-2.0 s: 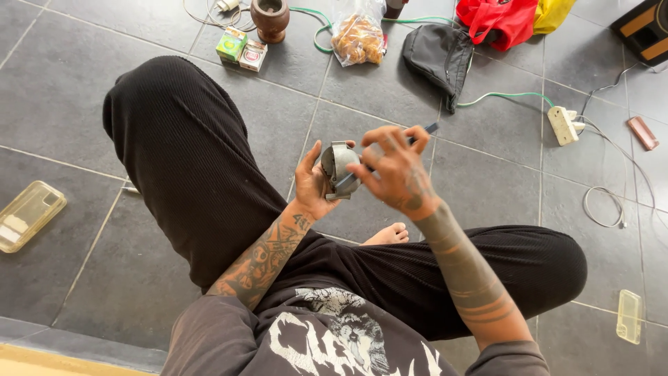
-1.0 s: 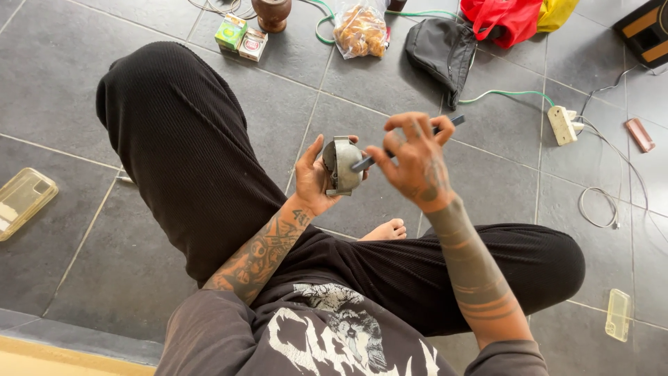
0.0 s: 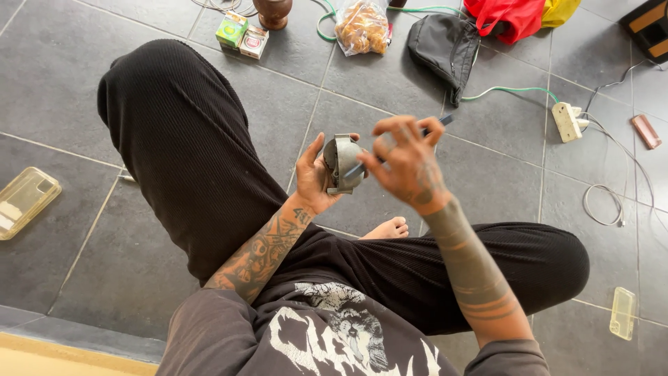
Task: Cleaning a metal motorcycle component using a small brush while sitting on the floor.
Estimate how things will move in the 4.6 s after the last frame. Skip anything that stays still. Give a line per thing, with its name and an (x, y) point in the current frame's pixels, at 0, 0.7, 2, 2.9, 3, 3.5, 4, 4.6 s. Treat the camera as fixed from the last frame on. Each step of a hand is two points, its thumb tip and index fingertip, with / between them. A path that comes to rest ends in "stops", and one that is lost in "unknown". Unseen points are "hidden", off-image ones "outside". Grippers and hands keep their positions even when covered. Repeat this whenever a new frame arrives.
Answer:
small blue-handled brush: (399, 147) (390, 154) (392, 150) (409, 138) (409, 138) (378, 148) (376, 136) (374, 133)
left hand: (322, 135)/(359, 137) (321, 136)/(357, 138) (320, 136)/(356, 137) (312, 134)/(349, 140) (317, 131)/(351, 140) (323, 130)/(336, 130) (335, 132)/(347, 128) (337, 131)/(343, 127)
right hand: (359, 150)/(385, 160) (347, 161)/(374, 168) (353, 155)/(376, 161) (363, 141)/(389, 146) (363, 138)/(390, 144) (340, 153)/(353, 155) (342, 139)/(352, 134) (337, 141)/(346, 132)

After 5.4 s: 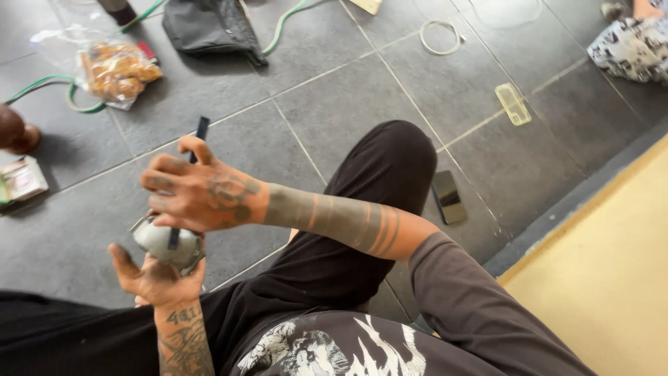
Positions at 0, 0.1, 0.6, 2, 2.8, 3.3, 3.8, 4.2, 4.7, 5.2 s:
gray metal motorcycle part: (168, 242) (164, 243) (178, 236) (184, 237) (187, 238) (184, 245) (182, 243) (180, 241) (190, 241) (185, 244)
small blue-handled brush: (188, 183) (183, 212) (192, 184) (205, 193) (204, 199) (189, 196) (172, 222) (179, 218) (191, 213) (193, 214)
left hand: (115, 244)/(159, 219) (116, 245)/(159, 220) (124, 241)/(162, 206) (133, 236)/(171, 205) (137, 236)/(179, 205) (134, 238)/(178, 209) (133, 237)/(177, 210) (132, 236)/(177, 214) (137, 237)/(189, 210) (134, 241)/(186, 217)
right hand: (152, 223)/(168, 207) (153, 252)/(172, 240) (170, 216)/(198, 210) (172, 216)/(209, 204) (168, 219)/(204, 209) (168, 189)/(191, 194) (163, 218)/(149, 218) (172, 219)/(164, 219) (181, 219)/(172, 226) (183, 221)/(177, 227)

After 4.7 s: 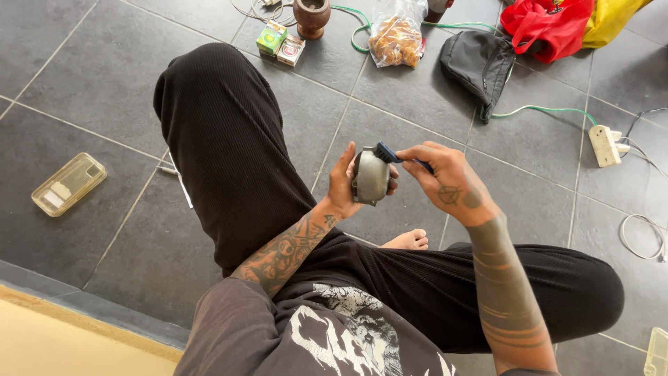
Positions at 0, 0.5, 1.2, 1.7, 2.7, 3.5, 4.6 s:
small blue-handled brush: (415, 163) (410, 164) (403, 168) (413, 173) (454, 153) (397, 144) (392, 111)
left hand: (351, 142)/(392, 159) (346, 142)/(384, 161) (347, 147)/(376, 153) (356, 150)/(384, 160) (362, 153)/(392, 176) (386, 141)/(393, 145) (389, 147)/(396, 157)
right hand: (405, 160)/(396, 158) (399, 162)/(392, 162) (393, 168)/(386, 160) (407, 168)/(400, 166) (417, 158)/(417, 161) (366, 156)/(360, 155) (338, 144)/(373, 120)

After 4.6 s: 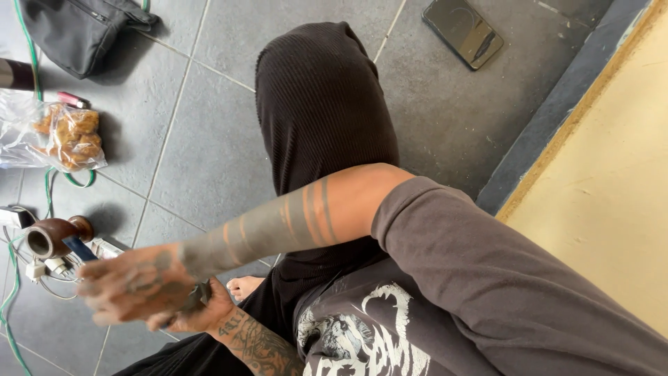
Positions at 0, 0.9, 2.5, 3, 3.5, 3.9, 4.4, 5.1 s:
gray metal motorcycle part: (191, 301) (200, 281) (210, 332) (221, 322) (218, 322) (231, 320) (260, 278) (258, 269)
small blue-handled brush: (110, 277) (159, 290) hidden hidden (181, 243) (207, 270) (218, 265) (224, 225)
left hand: (161, 265)/(174, 253) (169, 303)/(172, 261) (189, 342)/(183, 317) (203, 331)/(196, 307) (201, 335)/(194, 306) (211, 333)/(208, 296) (228, 291)/(241, 259) (233, 275)/(247, 262)
right hand: (152, 340)/(119, 308) (192, 328)/(174, 297) unknown

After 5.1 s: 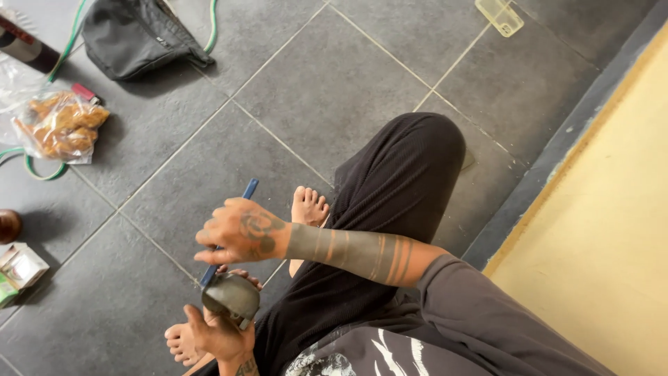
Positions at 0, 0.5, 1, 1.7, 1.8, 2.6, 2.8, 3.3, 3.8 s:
gray metal motorcycle part: (231, 299) (231, 299) (222, 286) (245, 295) (246, 295) (264, 267) (267, 271) (269, 269) (270, 263)
small blue-handled brush: (230, 233) (232, 245) (252, 263) (285, 211) (288, 278) (271, 221) (277, 224) (293, 221) (296, 226)
left hand: (201, 301)/(222, 289) (182, 308)/(218, 278) (191, 293)/(222, 266) (220, 287)/(235, 259) (228, 286)/(241, 258) (239, 251)/(258, 243) (245, 254)/(261, 246) (246, 246)/(268, 243) (253, 238)/(270, 234)
right hand: (197, 266)/(221, 251) (203, 286)/(224, 270) (222, 300)/(243, 279) (242, 269)/(275, 249) (259, 320)/(280, 292) (255, 235)/(279, 230) (257, 233)/(279, 230) (268, 237)/(289, 236) (272, 238)/(297, 239)

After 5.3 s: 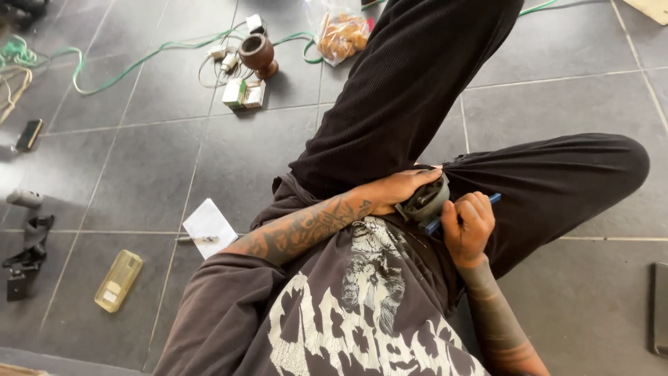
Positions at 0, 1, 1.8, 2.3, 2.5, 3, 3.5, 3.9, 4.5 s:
gray metal motorcycle part: (424, 195) (425, 195) (422, 204) (421, 210) (421, 210) (427, 221) stops
small blue-handled brush: (462, 213) (465, 211) (498, 196) (493, 200) (492, 204) (513, 196) (497, 202) (510, 200) (498, 201)
left hand: (441, 171)/(443, 182) (442, 174)/(446, 187) (435, 196)/(447, 191) (432, 217)/(449, 194) (434, 217)/(448, 195) (433, 225)/(451, 208) (426, 223)/(450, 207) (423, 225)/(450, 205) (422, 224)/(447, 197)
right hand: (450, 196)/(458, 220) (441, 195)/(456, 218) (470, 177)/(482, 203) (467, 181)/(481, 206) (465, 182)/(480, 208) (476, 179)/(490, 204) (461, 189)/(474, 211) (472, 185)/(483, 208) (463, 193)/(470, 210)

